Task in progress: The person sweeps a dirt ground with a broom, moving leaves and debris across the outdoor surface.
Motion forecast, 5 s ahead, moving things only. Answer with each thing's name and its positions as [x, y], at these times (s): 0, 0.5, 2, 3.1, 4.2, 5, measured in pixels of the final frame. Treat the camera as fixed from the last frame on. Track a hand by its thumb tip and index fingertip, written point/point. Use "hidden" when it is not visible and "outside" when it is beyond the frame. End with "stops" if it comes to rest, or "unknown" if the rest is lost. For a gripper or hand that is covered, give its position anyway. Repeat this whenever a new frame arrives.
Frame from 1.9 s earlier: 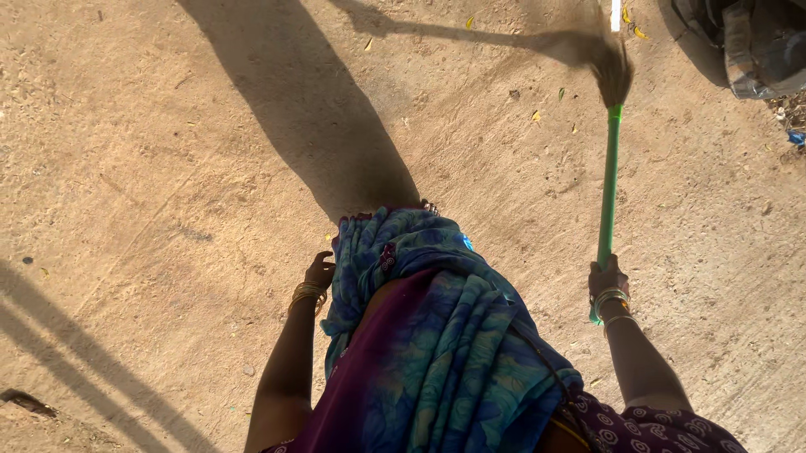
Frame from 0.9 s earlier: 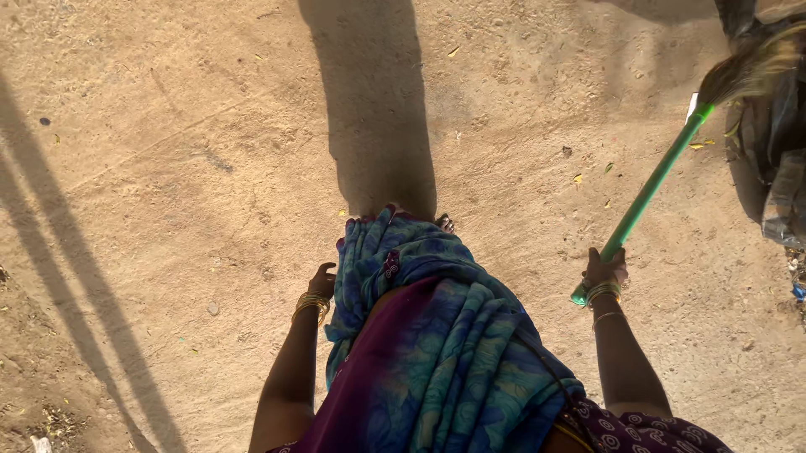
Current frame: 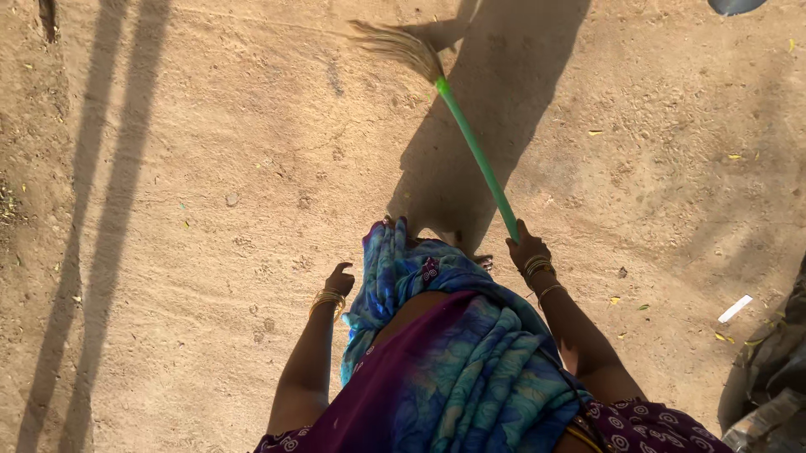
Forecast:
grass broom with green handle: [461, 122] [470, 67] outside outside outside outside
left hand: [357, 271]/[356, 254] [305, 271]/[302, 256] [223, 204]/[211, 198] [101, 201]/[98, 202] outside outside
right hand: [503, 241]/[514, 218] [456, 182]/[466, 181] [234, 46]/[231, 38] [54, 67]/[60, 66] outside outside

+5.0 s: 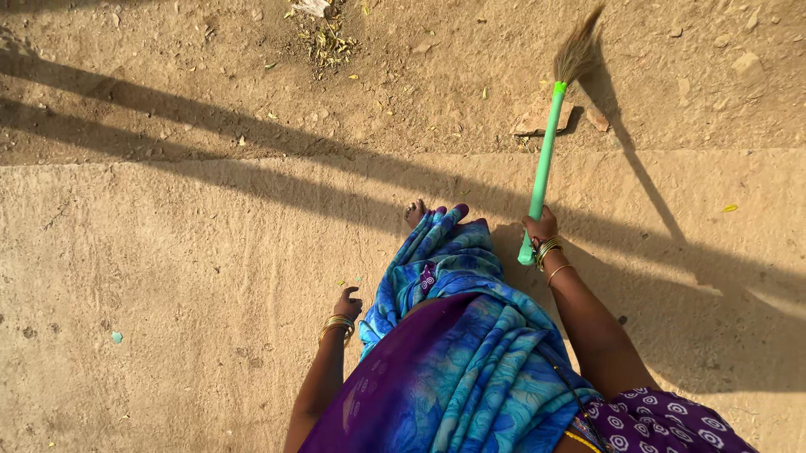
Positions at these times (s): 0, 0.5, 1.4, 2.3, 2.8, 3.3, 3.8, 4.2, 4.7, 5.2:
grass broom with green handle: [552, 123] [439, 71] outside outside outside outside outside outside outside outside
left hand: [366, 294]/[361, 278] [344, 204]/[339, 189] [403, 81]/[399, 66] [416, 38]/[409, 28] outside outside outside outside outside outside
right hand: [522, 215]/[526, 210] [484, 189]/[500, 159] [538, 62]/[543, 42] outside outside outside outside outside outside outside

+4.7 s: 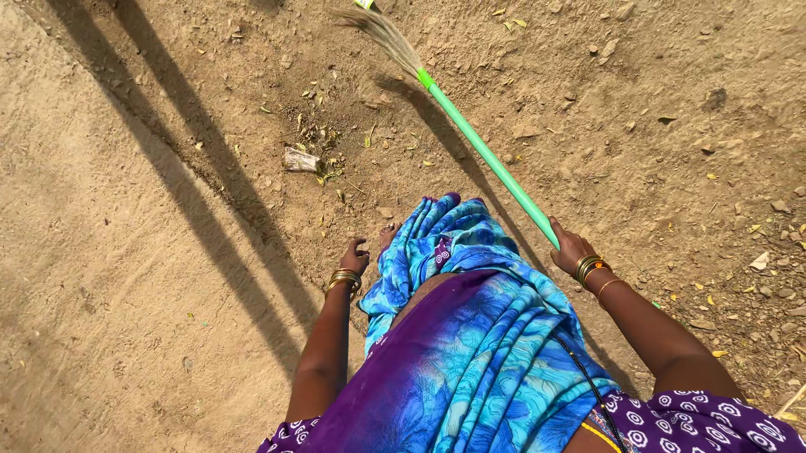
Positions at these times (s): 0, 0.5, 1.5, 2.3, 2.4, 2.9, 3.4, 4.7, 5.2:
grass broom with green handle: [453, 113] [432, 188] [535, 48] outside outside [437, 17] outside outside outside
small yellow-green carton: [365, 4] [365, 4] [365, 4] [365, 4] [365, 4] outside [301, 31] stops
left hand: [373, 249]/[368, 230] [390, 252]/[385, 232] [395, 163]/[393, 145] [383, 133]/[376, 115] [384, 128]/[377, 112] [421, 62]/[414, 49] outside outside outside
right hand: [552, 250]/[548, 211] [522, 257]/[518, 241] [559, 172]/[568, 150] [552, 92]/[559, 60] [549, 67]/[559, 35] [552, 67]/[535, 47] [701, 9]/outside outside outside

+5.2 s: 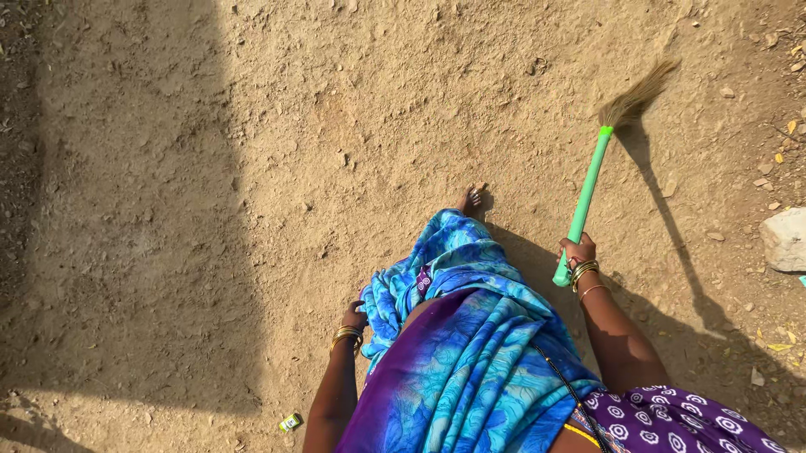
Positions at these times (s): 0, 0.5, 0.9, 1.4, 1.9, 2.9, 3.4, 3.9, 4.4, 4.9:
grass broom with green handle: [597, 157] [472, 44] outside outside outside outside outside outside outside outside
left hand: [374, 305]/[371, 288] [405, 193]/[401, 182] [424, 143]/[423, 129] [410, 95]/[407, 91] [392, 12]/[391, 8] outside outside outside outside outside
right hand: [558, 235]/[564, 233] [509, 155]/[513, 133] [557, 130]/[568, 103] [600, 10]/[605, 12] outside outside outside outside outside outside

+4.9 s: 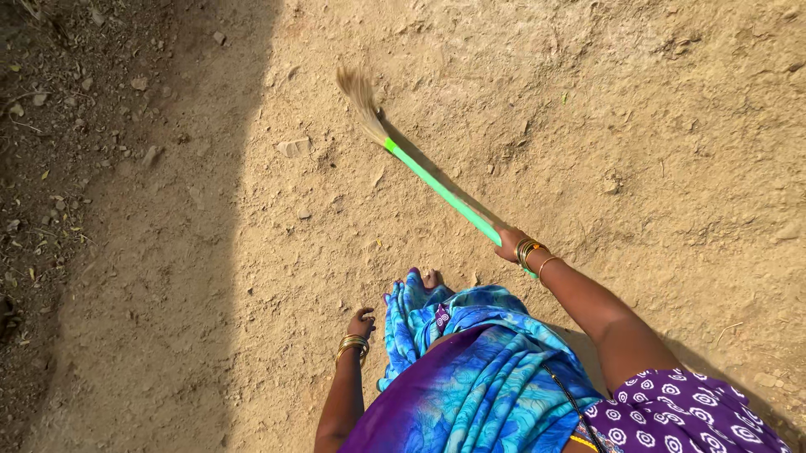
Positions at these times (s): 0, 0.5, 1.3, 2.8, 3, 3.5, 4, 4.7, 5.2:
grass broom with green handle: [413, 165] [466, 79] [428, 35] outside outside outside outside outside outside
left hand: [381, 307]/[380, 296] [373, 315]/[369, 302] [400, 155]/[400, 146] outside outside outside outside outside outside
right hand: [494, 249]/[494, 227] [528, 208]/[535, 178] [494, 121]/[490, 109] [483, 1]/outside outside outside outside outside outside

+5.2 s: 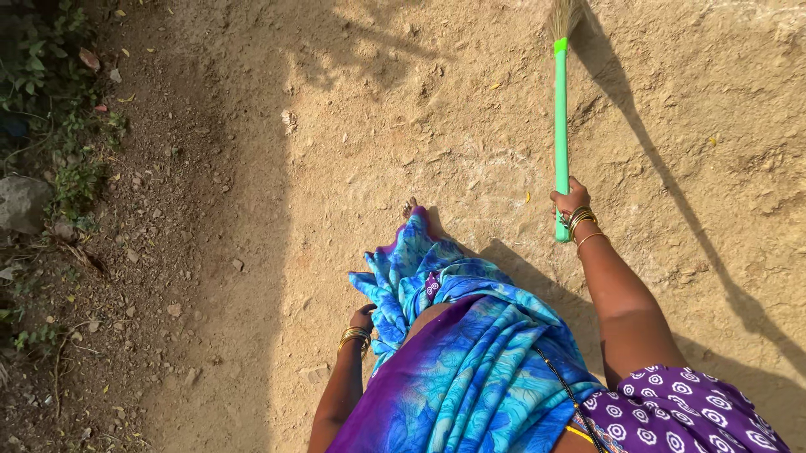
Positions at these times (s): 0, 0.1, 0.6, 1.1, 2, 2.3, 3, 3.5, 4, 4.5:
grass broom with green handle: [560, 86] [545, 82] [404, 104] [368, 138] outside outside outside outside outside outside
small black piece of litter: hidden hidden [390, 40] [328, 90] hidden hidden outside [322, 59] stops
left hand: [389, 301]/[385, 294] [387, 298]/[384, 289] [373, 216]/[370, 215] [356, 192]/[355, 189] [355, 137]/[356, 135] [371, 116]/[371, 114] [391, 76]/[393, 76] [385, 49]/[386, 49] outside outside
right hand: [551, 193]/[560, 178] [542, 182]/[548, 176] [465, 188]/[464, 168] [443, 166]/[457, 182] [514, 75]/[528, 51] [507, 24]/[513, 20] [473, 40]/[468, 23] [505, 22]/[489, 2] outside outside

